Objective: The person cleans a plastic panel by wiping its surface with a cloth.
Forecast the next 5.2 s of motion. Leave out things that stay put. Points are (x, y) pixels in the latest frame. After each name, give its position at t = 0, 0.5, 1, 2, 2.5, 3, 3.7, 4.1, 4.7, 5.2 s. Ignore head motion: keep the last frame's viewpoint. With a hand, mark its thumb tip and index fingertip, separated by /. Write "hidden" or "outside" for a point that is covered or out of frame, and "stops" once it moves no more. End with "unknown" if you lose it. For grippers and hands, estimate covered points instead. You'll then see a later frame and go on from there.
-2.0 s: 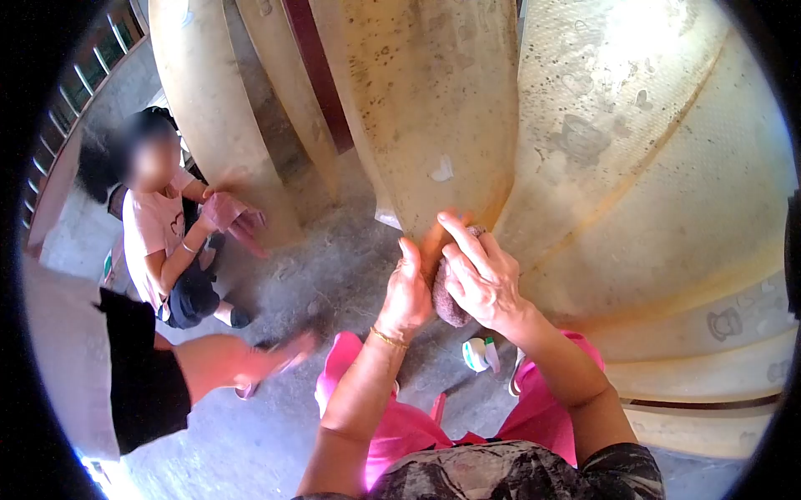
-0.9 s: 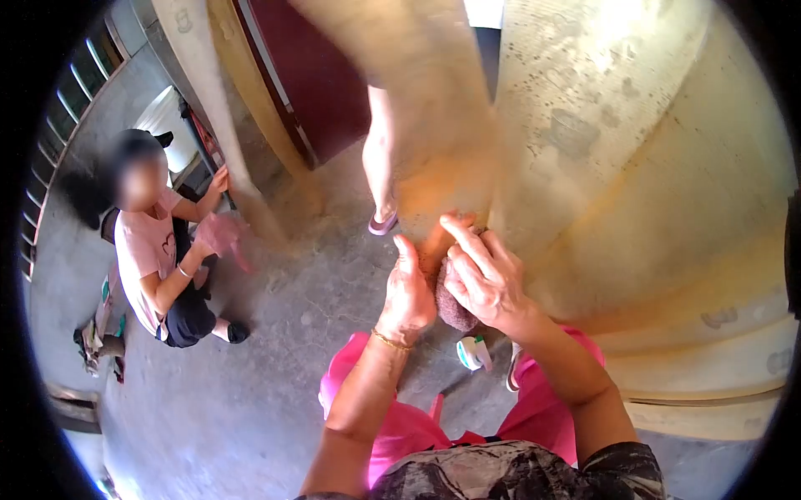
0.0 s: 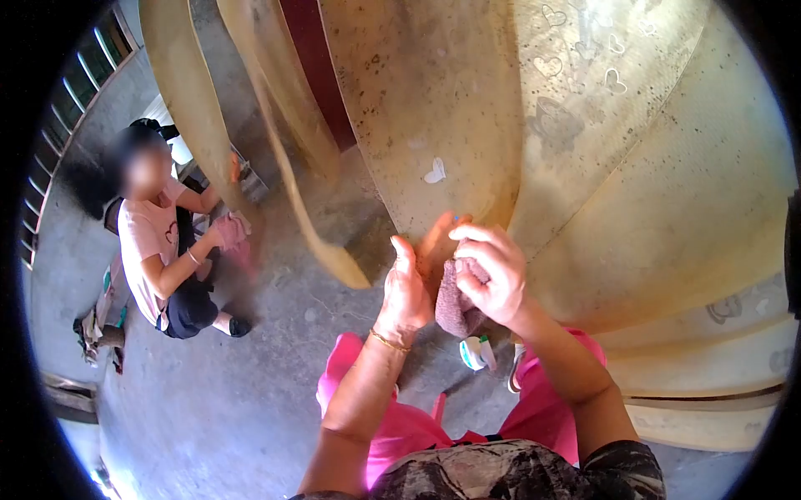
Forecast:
mauve terry cloth: (458, 295) (501, 272) (490, 280) (489, 286) (486, 288) (483, 285) (480, 279) (472, 279) (425, 232) (510, 220)
yellowed translucent plastic curtain strip: (428, 125) (410, 115) (404, 120) (404, 126) (402, 127) (395, 124) (392, 119) (396, 122) (412, 113) (387, 122)
left hand: (387, 236)/(452, 215) (393, 227)/(440, 210) (408, 223)/(443, 209) (405, 226)/(446, 216) (408, 227)/(446, 215) (402, 228)/(443, 216) (395, 224)/(437, 212) (397, 222)/(440, 213) (369, 223)/(422, 213) (347, 214)/(415, 201)
right hand: (462, 265)/(464, 253) (499, 217)/(493, 211) (471, 236)/(478, 219) (467, 239)/(471, 220) (471, 234)/(470, 217) (482, 224)/(480, 223) (486, 208)/(475, 217) (472, 220)/(470, 221) (426, 254)/(415, 217) (525, 200)/(516, 187)

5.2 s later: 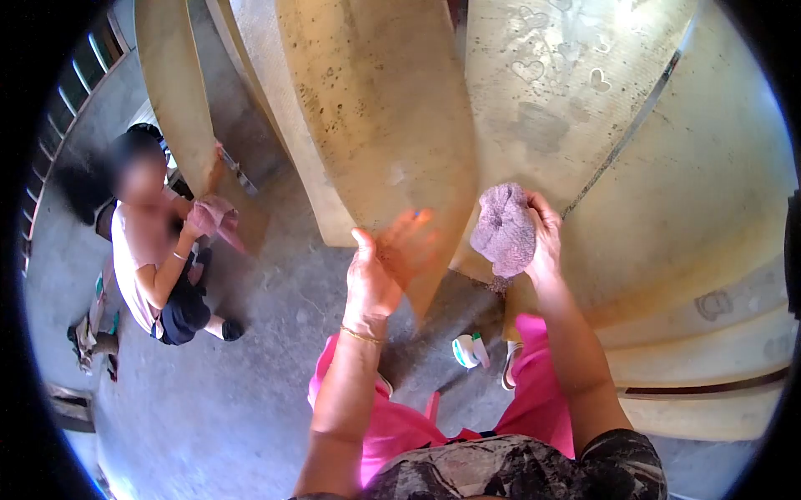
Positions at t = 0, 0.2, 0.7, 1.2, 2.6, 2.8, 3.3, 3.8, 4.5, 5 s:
mauve terry cloth: (504, 229) (494, 238) (440, 255) (442, 263) (525, 280) (522, 290) (518, 290) (519, 287) (522, 300) (511, 303)
yellowed translucent plastic curtain strip: (388, 137) (387, 126) (386, 96) (375, 90) (369, 97) (373, 107) (377, 116) (383, 111) (387, 106) (363, 118)
right hand: (519, 210)/(510, 197) (519, 210)/(511, 199) (411, 315)/(402, 274) (433, 308)/(417, 293) (516, 261)/(498, 228) (514, 270)/(490, 241) (515, 261)/(492, 243) (518, 259)/(491, 240) (534, 271)/(493, 232) (518, 274)/(476, 238)

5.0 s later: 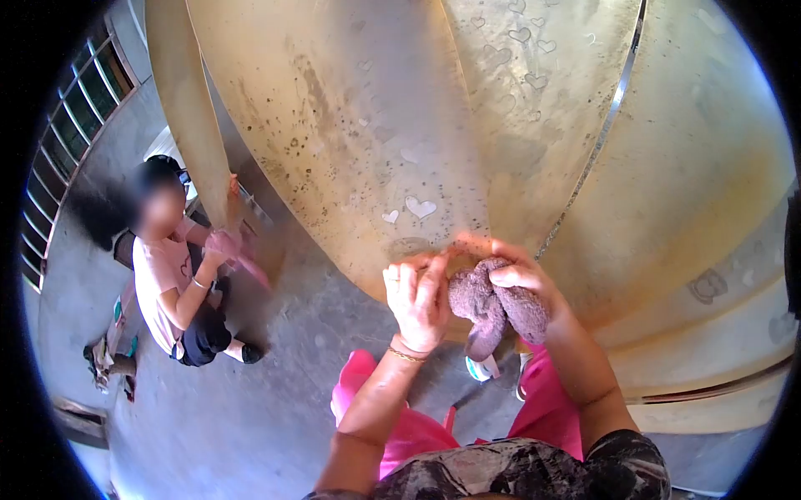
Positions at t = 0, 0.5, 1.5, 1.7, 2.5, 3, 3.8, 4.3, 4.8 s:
mauve terry cloth: (496, 302) (495, 306) (493, 299) (493, 296) (491, 295) (488, 293) (482, 291) (479, 281) (473, 271)
yellowed translucent plastic curtain strip: (353, 147) (373, 165) (378, 168) (377, 166) (377, 166) (382, 167) (392, 173) (387, 162) (378, 150)
left hand: (435, 276)/(438, 253) (455, 288)/(461, 252) (455, 283)/(457, 238) (454, 279)/(456, 237) (451, 277)/(450, 230) (448, 277)/(448, 229) (445, 237)/(439, 235) (441, 224)/(434, 224) (434, 212)/(425, 211)
right hand: (499, 275)/(460, 246) (497, 280)/(463, 248) (494, 271)/(462, 238) (492, 268)/(460, 238) (491, 267)/(457, 236) (489, 264)/(456, 233) (484, 268)/(452, 239) (477, 255)/(450, 227) (470, 245)/(443, 216)

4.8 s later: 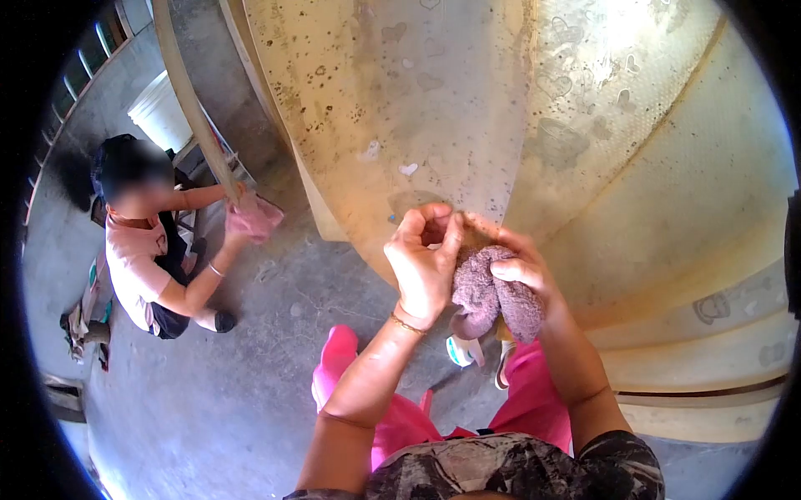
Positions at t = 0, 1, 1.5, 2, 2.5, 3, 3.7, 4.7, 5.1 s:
mauve terry cloth: (496, 292) (471, 281) (458, 278) (463, 283) (456, 289) (455, 288) (446, 290) (476, 327) (479, 319)
yellowed translucent plastic curtain strip: (398, 131) (373, 118) (362, 116) (363, 112) (360, 118) (357, 118) (351, 121) (374, 165) (386, 175)
left hand: (458, 215)/(446, 211) (429, 199)/(419, 200) (416, 198)/(409, 199) (420, 200)/(409, 202) (420, 204)/(408, 205) (415, 203)/(403, 204) (403, 204)/(396, 205) (415, 271)/(426, 270) (398, 282)/(407, 281)
right hand: (498, 265)/(466, 220) (472, 256)/(439, 207) (459, 251)/(426, 206) (464, 257)/(428, 214) (460, 260)/(428, 218) (452, 265)/(428, 220) (448, 263)/(422, 222) (495, 290)/(455, 257) (498, 290)/(459, 254)

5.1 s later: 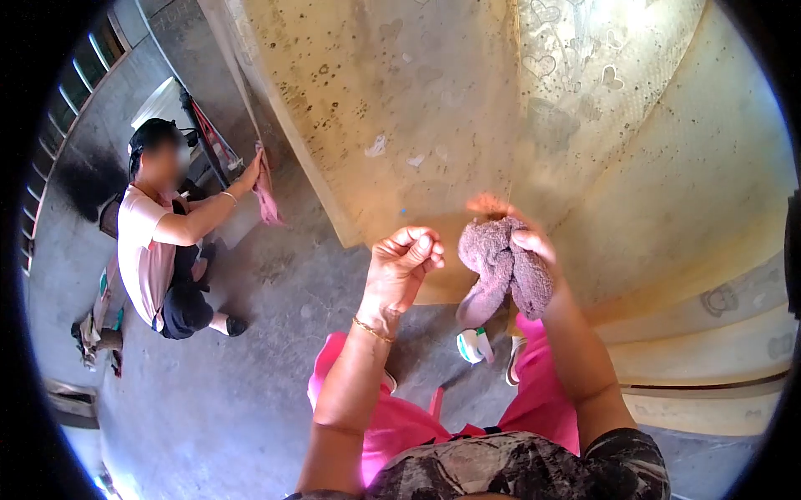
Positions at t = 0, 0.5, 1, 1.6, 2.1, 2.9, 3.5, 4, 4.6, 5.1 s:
mauve terry cloth: (504, 266) (517, 273) (511, 284) (513, 281) (518, 278) (513, 282) (510, 295) (505, 297) (507, 275) (506, 270)
left hand: (423, 236)/(432, 236) (422, 256)/(430, 246) (441, 265)/(451, 252) (441, 247)/(451, 234) (452, 262)/(454, 252) (457, 271)/(452, 262) (457, 267)/(456, 263) (461, 259)/(461, 259) (442, 237)/(455, 240) (455, 241)/(458, 235)
right hand: (519, 234)/(479, 205) (551, 251)/(510, 228) (547, 257)/(513, 248) (534, 244)/(521, 264) (541, 231)/(534, 257) (537, 236)/(526, 260) (528, 261)/(519, 279) (519, 270)/(507, 280) (529, 227)/(521, 252) (534, 218)/(522, 240)

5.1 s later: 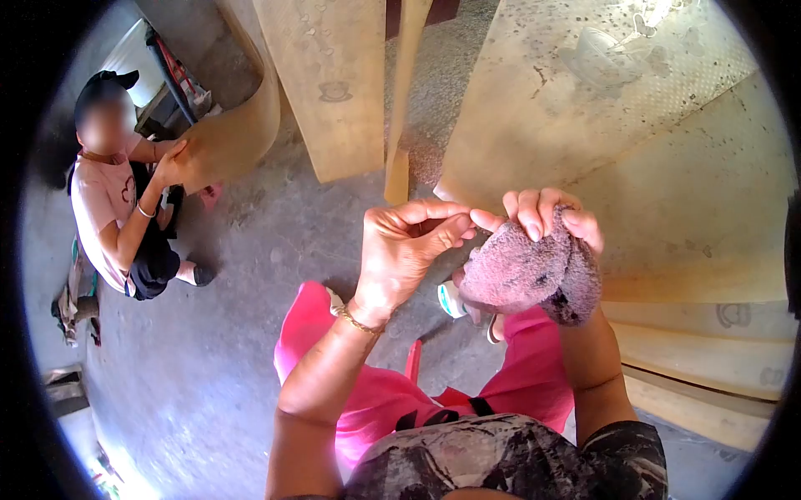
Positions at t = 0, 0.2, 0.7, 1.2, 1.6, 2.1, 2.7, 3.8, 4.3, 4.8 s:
mauve terry cloth: (528, 267) (524, 268) (519, 274) (530, 281) (527, 283) (541, 261) (526, 245) (491, 226) (512, 219) (502, 216)
yellowed translucent plastic curtain strip: (404, 94) (404, 94) (404, 94) (404, 94) (404, 94) (404, 94) (404, 94) (404, 94) (404, 94) (427, 66)
left hand: (464, 220)/(468, 211) (464, 219)/(465, 209) (460, 216)/(463, 211) (457, 234)/(452, 236) (452, 223)/(450, 223) (429, 216)/(434, 189) (443, 214)/(447, 209) (405, 183)/(474, 191) (371, 179)/(464, 177) (436, 190)/(430, 164)
right hand: (571, 210)/(553, 235) (565, 211)/(546, 234) (557, 228)/(536, 243) (553, 245)/(535, 259) (547, 243)/(530, 257) (573, 208)/(558, 227) (562, 189)/(543, 199) (490, 201)/(488, 166) (538, 197)/(523, 168) (536, 192)/(519, 172)

